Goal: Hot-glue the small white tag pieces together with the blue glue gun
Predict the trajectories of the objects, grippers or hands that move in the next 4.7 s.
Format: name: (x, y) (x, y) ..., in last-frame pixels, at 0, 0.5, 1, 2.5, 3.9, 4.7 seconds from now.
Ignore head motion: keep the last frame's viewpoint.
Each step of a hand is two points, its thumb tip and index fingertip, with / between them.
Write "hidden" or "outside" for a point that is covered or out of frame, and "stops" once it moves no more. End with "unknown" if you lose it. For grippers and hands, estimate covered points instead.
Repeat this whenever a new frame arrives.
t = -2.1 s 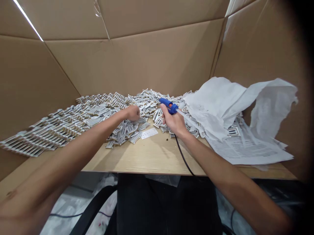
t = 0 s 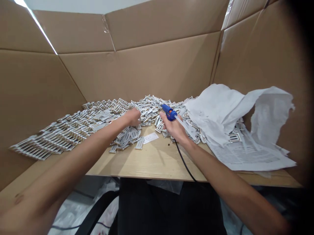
blue hot glue gun: (169, 112) (171, 112) (170, 115) (158, 128) (155, 123) (149, 133)
left hand: (138, 123)/(139, 118) (148, 125)/(148, 120) (151, 122)/(153, 119) (143, 146)/(145, 144) (142, 142)/(138, 138) (146, 144)/(145, 140)
right hand: (161, 112)/(164, 123) (162, 112)/(166, 122) (163, 121)/(167, 122) (160, 135)/(160, 133) (150, 132)/(149, 130) (145, 139)/(151, 140)

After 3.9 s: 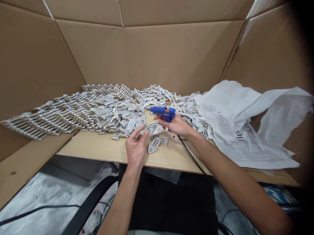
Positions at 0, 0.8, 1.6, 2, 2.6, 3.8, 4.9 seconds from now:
blue hot glue gun: (164, 112) (157, 122) (155, 123) (154, 124) (158, 122) (159, 124) (157, 126)
white arched tag piece: (150, 129) (148, 130) (149, 132) (148, 132) (142, 129) (140, 131) (142, 135)
left hand: (150, 130)/(144, 126) (153, 133)/(152, 129) (153, 134)/(152, 129) (152, 132)/(152, 131) (150, 130)/(144, 130) (148, 131)/(145, 129) (141, 129)/(142, 129)
right hand: (158, 121)/(156, 119) (153, 127)/(158, 129) (153, 128)/(157, 129) (151, 129)/(157, 130) (150, 128)/(161, 129) (152, 130)/(155, 131) (150, 133)/(148, 131)

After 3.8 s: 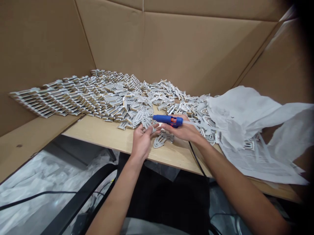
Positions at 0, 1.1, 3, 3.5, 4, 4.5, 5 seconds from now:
blue hot glue gun: (168, 120) (167, 121) (161, 124) (178, 112) (170, 121) (169, 122) (162, 130)
white arched tag piece: (148, 124) (149, 128) hidden (155, 127) (153, 129) stops
left hand: (156, 125)/(153, 122) (149, 122)/(149, 122) unknown
right hand: (161, 125)/(163, 126) (159, 128)/(156, 125) (163, 126)/(164, 127) (170, 115)/(173, 125) (163, 126)/(174, 136) (161, 129)/(172, 134) (162, 131)/(165, 132)

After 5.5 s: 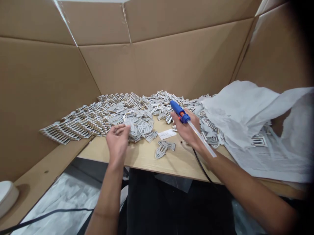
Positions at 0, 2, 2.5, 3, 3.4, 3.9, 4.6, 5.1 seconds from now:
blue hot glue gun: (180, 112) (198, 105) (168, 126) (168, 126) (192, 105) (166, 125) (166, 124) (163, 127)
white paper label: (167, 134) (167, 134) (164, 137) (167, 138) (175, 129) (187, 116) stops
white arched tag piece: (161, 151) (161, 151) (161, 151) (161, 151) (161, 151) (155, 145) (151, 136) (155, 137)
right hand: (172, 114)/(178, 121) (190, 111)/(194, 110) (171, 132)/(171, 127) (171, 133)/(170, 129) (184, 115)/(187, 112) (168, 134)/(168, 131) (160, 134)/(160, 133) (160, 136)/(164, 131)

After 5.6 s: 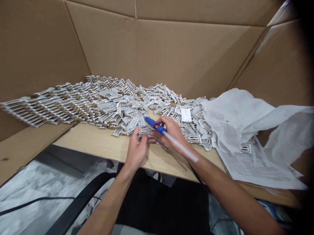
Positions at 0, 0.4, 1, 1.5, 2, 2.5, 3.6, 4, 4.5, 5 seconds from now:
blue hot glue gun: (156, 126) (165, 121) (158, 129) (158, 131) (157, 132) (164, 122) (159, 132) (159, 132) stops
white arched tag piece: (146, 132) (141, 131) (138, 132) (138, 133) (138, 133) (142, 132) (145, 136) (145, 137) (145, 136) (145, 134)
left hand: (150, 130)/(147, 129) (150, 131)/(140, 129) (150, 132)/(139, 130) (150, 132)/(141, 130) (151, 131)/(141, 130) (152, 132)/(141, 129) (145, 132)/(139, 128) stops
right hand: (152, 131)/(158, 128) (161, 125)/(162, 131) (154, 135)/(160, 141) (152, 138)/(160, 142) (151, 141)/(158, 142) (157, 127)/(160, 131) (153, 138)/(164, 139) (153, 139)/(164, 139) (152, 140)/(162, 139) (156, 134)/(160, 134)

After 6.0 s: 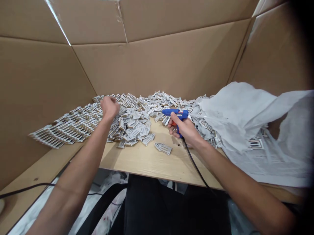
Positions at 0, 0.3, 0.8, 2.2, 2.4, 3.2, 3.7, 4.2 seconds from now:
blue hot glue gun: (176, 114) (177, 116) (163, 129) (159, 129) (157, 131) (162, 128) (157, 136) (158, 137)
white arched tag piece: (163, 149) (163, 149) (153, 149) (149, 143) (148, 144) (141, 141) stops
left hand: (119, 104)/(120, 102) (160, 135)/(159, 132) (153, 149)/(150, 149) (155, 142)/(153, 137) (155, 142)/(153, 139) (148, 140)/(143, 139) (149, 140)/(145, 140) (149, 141)/(144, 141)
right hand: (171, 113)/(170, 123) (170, 125)/(172, 124) (164, 139)/(165, 136) (156, 139)/(156, 136) (156, 140)/(157, 138) (158, 133)/(162, 139) (153, 142)/(159, 146) (153, 143)/(160, 146)

